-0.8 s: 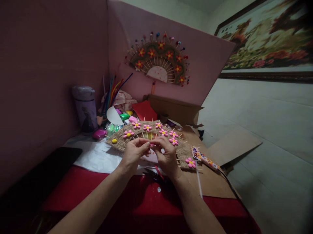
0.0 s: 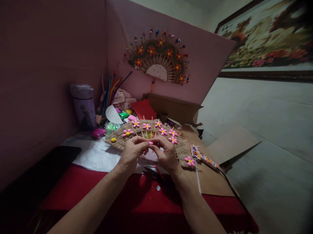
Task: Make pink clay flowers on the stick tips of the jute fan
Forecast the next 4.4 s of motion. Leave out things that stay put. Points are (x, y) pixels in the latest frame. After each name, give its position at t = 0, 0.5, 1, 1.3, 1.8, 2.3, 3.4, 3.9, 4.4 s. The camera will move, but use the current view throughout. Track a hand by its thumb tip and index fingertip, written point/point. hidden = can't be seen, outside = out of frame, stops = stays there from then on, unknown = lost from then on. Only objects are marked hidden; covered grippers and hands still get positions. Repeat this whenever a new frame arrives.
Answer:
right hand: (151, 145)/(149, 144) (157, 143)/(158, 146) (153, 143)/(153, 141) (152, 144)/(152, 141) (154, 142)/(152, 142) (152, 143)/(152, 141) (153, 143)/(152, 143) (153, 144)/(152, 143) (154, 142)/(155, 141)

